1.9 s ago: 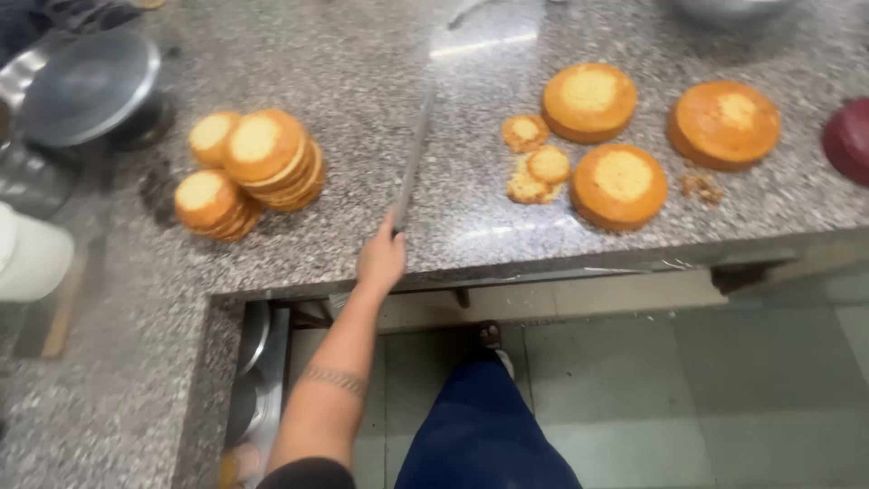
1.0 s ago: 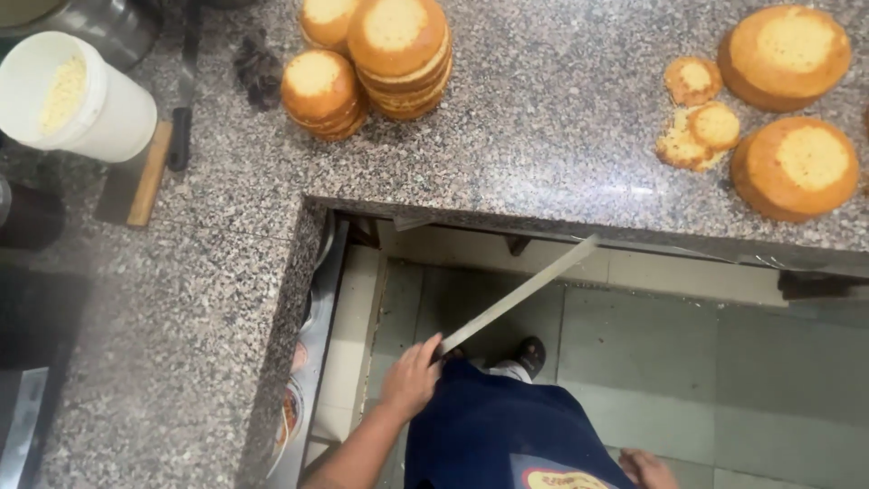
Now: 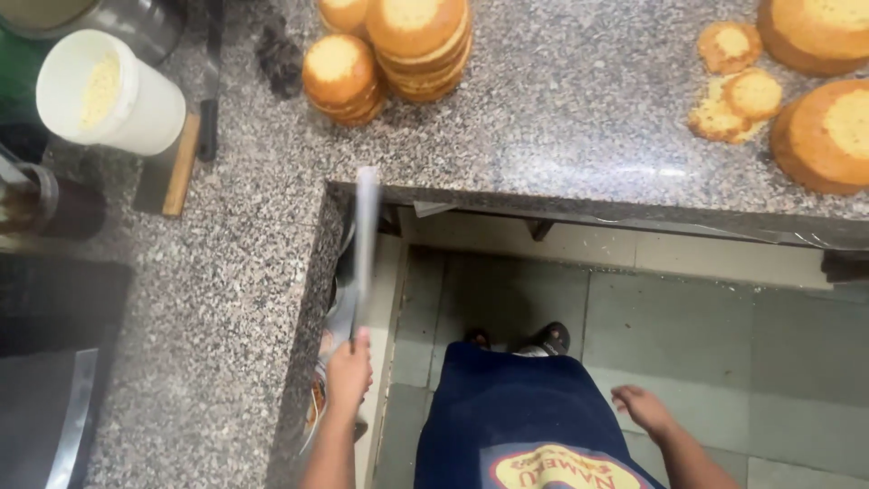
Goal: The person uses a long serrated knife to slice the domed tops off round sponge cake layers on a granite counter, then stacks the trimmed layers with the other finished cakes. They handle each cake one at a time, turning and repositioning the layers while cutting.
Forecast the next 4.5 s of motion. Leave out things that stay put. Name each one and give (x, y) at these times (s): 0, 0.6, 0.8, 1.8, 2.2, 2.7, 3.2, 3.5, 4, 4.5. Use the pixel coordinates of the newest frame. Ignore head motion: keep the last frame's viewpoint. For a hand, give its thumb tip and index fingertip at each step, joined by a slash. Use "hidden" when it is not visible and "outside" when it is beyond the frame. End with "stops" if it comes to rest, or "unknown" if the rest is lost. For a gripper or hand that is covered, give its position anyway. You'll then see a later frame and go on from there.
long serrated knife: (363, 265) (552, 262) (520, 218) (650, 201) (639, 145) (573, 129) (476, 241) (434, 323) (455, 157) (398, 316)
left hand: (373, 335)/(374, 354) (506, 295)/(488, 301) (492, 274)/(485, 291) (546, 233)/(531, 235) (520, 186)/(515, 163) (533, 203)/(529, 226) (473, 288)/(480, 314) (448, 375)/(464, 401) (455, 241)/(462, 270) (428, 388)/(438, 392)
right hand: (618, 390)/(610, 391) (637, 402)/(633, 419) (651, 405)/(641, 410) (734, 185)/(731, 192) (867, 87)/outside (826, 72)/(821, 72) (699, 119)/(700, 112) (659, 173)/(662, 160) (647, 220)/(645, 195) (610, 212)/(607, 194)

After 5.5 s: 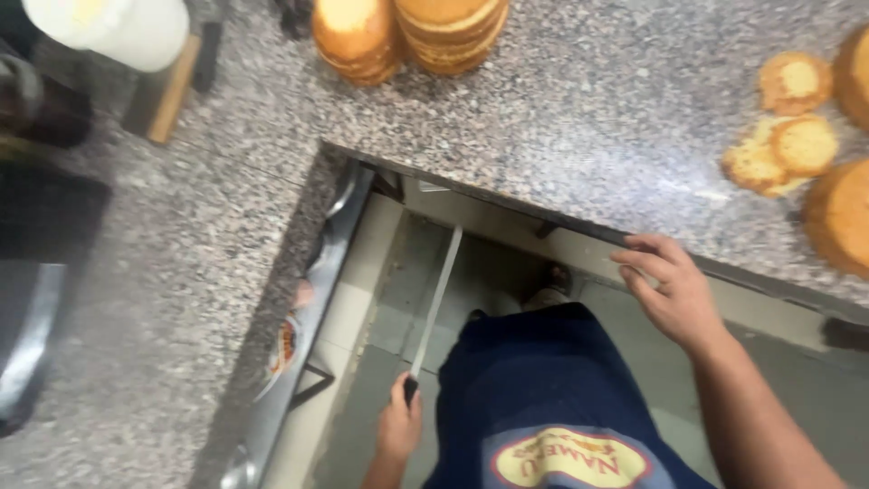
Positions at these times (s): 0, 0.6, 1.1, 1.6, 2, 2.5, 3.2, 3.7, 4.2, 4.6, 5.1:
long serrated knife: (433, 312) (545, 271) (615, 243) (506, 118) (515, 122) (486, 104) (808, 163) outside (861, 30) outside outside
left hand: (414, 386)/(401, 363) (486, 337)/(474, 348) (512, 301)/(508, 296) (471, 211)/(469, 231) (487, 214)/(486, 232) (472, 209)/(473, 227) (652, 161)/(669, 140) (730, 25)/(775, 14) outside (816, 3)/outside (768, 84)/(841, 69)
right hand: (622, 268)/(614, 252) (628, 247)/(640, 216) outside outside outside outside outside (846, 198)/(840, 155) outside outside outside

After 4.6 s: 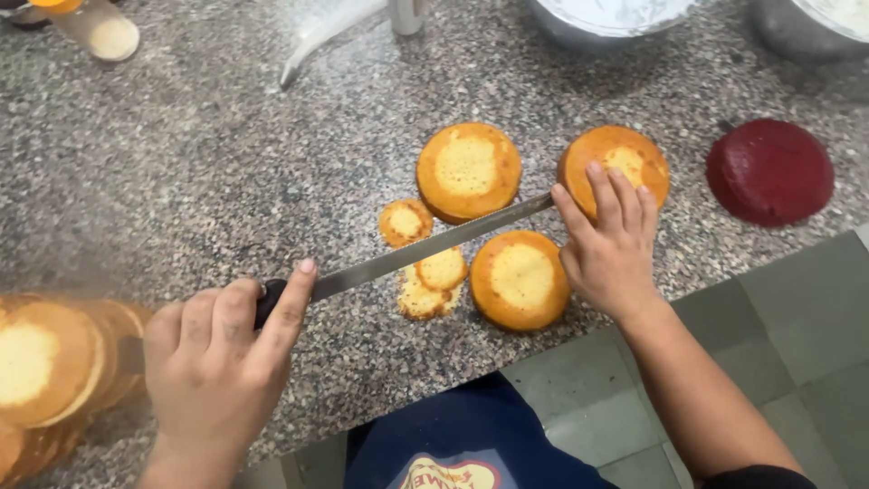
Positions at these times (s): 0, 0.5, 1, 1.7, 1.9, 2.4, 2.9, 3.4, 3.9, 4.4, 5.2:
long serrated knife: (401, 257) (444, 301) (383, 336) (440, 356) (437, 359) (284, 333) (256, 341) (267, 333) (282, 330) (273, 333) (237, 382)
round golden sponge cake: (467, 171) (467, 171) (467, 171) (467, 171) (467, 171) (467, 171) (467, 171) (467, 171) (479, 173) (419, 221) (234, 384)
left hand: (273, 303)/(310, 260) (322, 334)/(357, 299) (301, 417)/(297, 388) (363, 430)/(360, 400) (347, 441)/(344, 411) (279, 439)/(281, 437) (274, 425)/(291, 430) (292, 407)/(309, 414) (310, 395)/(326, 406) (306, 417)/(320, 429) outside
right hand: (577, 239)/(554, 192) (630, 257)/(648, 214) (645, 288)/(658, 273) (531, 300)/(509, 289) (581, 261)/(572, 250) (672, 282)/(715, 262) (682, 228)/(682, 223) (515, 128)/(533, 111) (517, 99)/(509, 113) (494, 152)/(470, 97) (330, 347)/(327, 302)

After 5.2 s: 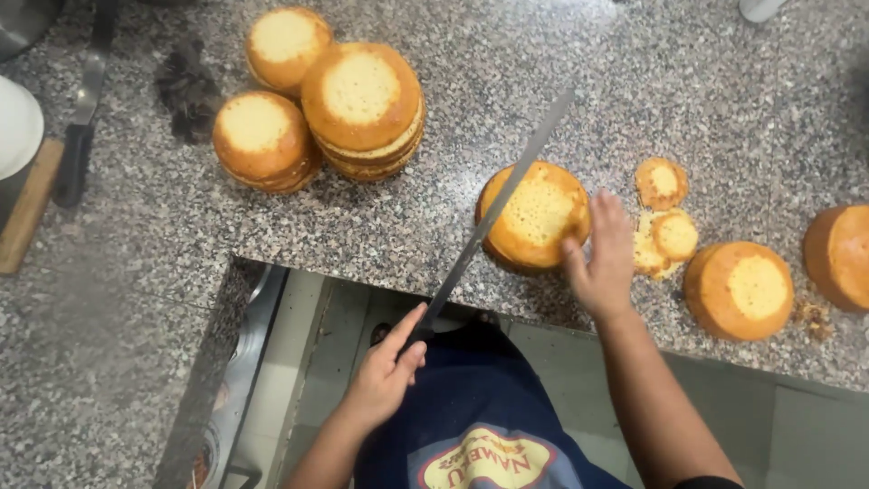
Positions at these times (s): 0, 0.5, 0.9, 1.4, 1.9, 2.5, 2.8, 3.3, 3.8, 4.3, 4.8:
long serrated knife: (489, 220) (459, 281) (488, 249) (483, 260) (468, 280) (473, 289) (478, 301) (488, 312) (490, 267) (552, 245) (492, 247)
thin pale cake trimming: hidden hidden hidden hidden hidden hidden hidden (641, 223) (687, 227) stops
left hand: (423, 350)/(423, 308) (411, 367)/(417, 330) (431, 331)/(440, 297) (417, 334)/(432, 300) (411, 341)/(427, 307) (412, 354)/(429, 320) (408, 366)/(425, 333) (413, 397)/(425, 363) (446, 368)/(446, 329) (492, 355)/(492, 315) (447, 360)/(443, 322)
right hand: (569, 239)/(593, 200) (539, 274)/(558, 234) (537, 272)/(555, 234) (536, 273)/(554, 234) (534, 272)/(553, 234) (534, 270)/(555, 231) (533, 271)/(558, 232) (635, 255)/(665, 211) (666, 244)/(698, 205) (634, 215)/(667, 177) (586, 232)/(613, 198)

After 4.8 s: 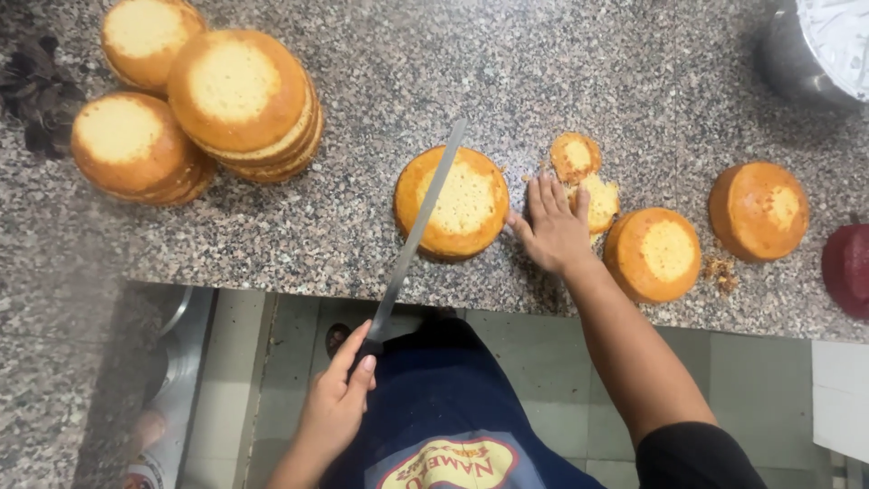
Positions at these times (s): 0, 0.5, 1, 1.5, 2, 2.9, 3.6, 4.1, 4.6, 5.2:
long serrated knife: (411, 240) (410, 237) (366, 240) (348, 250) (342, 216) (485, 239) (438, 251) (354, 270) (439, 276) (432, 253)
round golden sponge cake: (451, 201) (451, 201) (451, 201) (453, 205) (454, 201) (700, 132) (666, 181) (454, 225) (459, 214) (459, 214)
left hand: (373, 364)/(368, 323) (363, 359)/(361, 322) (336, 360)/(330, 325) (329, 369)/(318, 335) (327, 322)/(316, 291) (427, 334)/(425, 299) (389, 352)/(391, 314) (308, 392)/(309, 349) (361, 399)/(371, 354) (377, 373)/(382, 339)
right hand: (510, 214)/(535, 177) (503, 270)/(522, 228) (451, 290)/(468, 226) (432, 246)/(442, 192) (432, 258)/(456, 189) (787, 188)/(710, 124) (743, 249)/(679, 167) (452, 273)/(504, 212) (513, 194)/(528, 164) (598, 178)/(586, 172)

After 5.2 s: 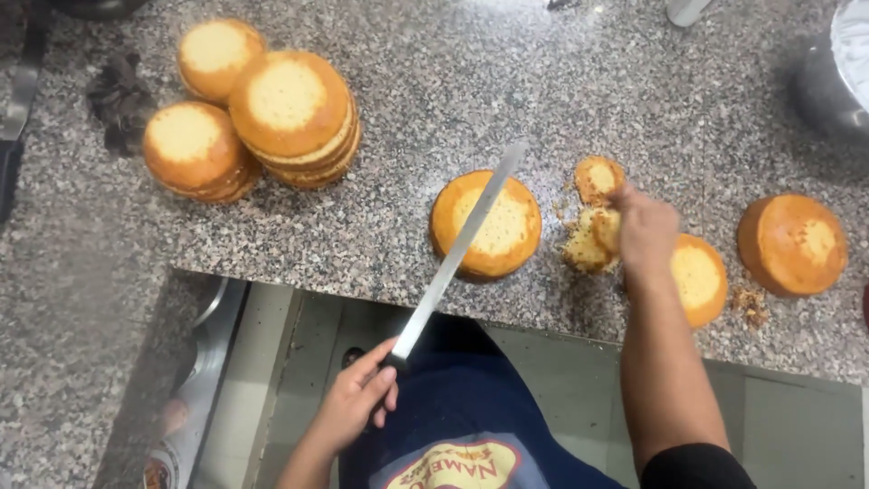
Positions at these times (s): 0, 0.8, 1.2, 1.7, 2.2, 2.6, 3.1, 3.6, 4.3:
long serrated knife: (452, 261) (397, 275) (494, 242) (412, 191) (409, 206) (426, 204) (452, 245) (479, 271) (428, 254)
left hand: (390, 370)/(397, 339) (347, 401)/(341, 373) (391, 327)/(394, 302) (347, 295)/(350, 275) (356, 299)/(360, 290) (359, 300)/(362, 288) (373, 319)/(378, 304) (381, 320)/(384, 300) (365, 311)/(370, 300)
right hand: (617, 202)/(606, 196) (554, 219)/(578, 186) (530, 272)/(444, 230) (540, 297)/(453, 251) (509, 317)/(449, 241) (494, 325)/(444, 244) (501, 312)/(450, 245) (488, 335)/(438, 259) (523, 316)/(464, 239)

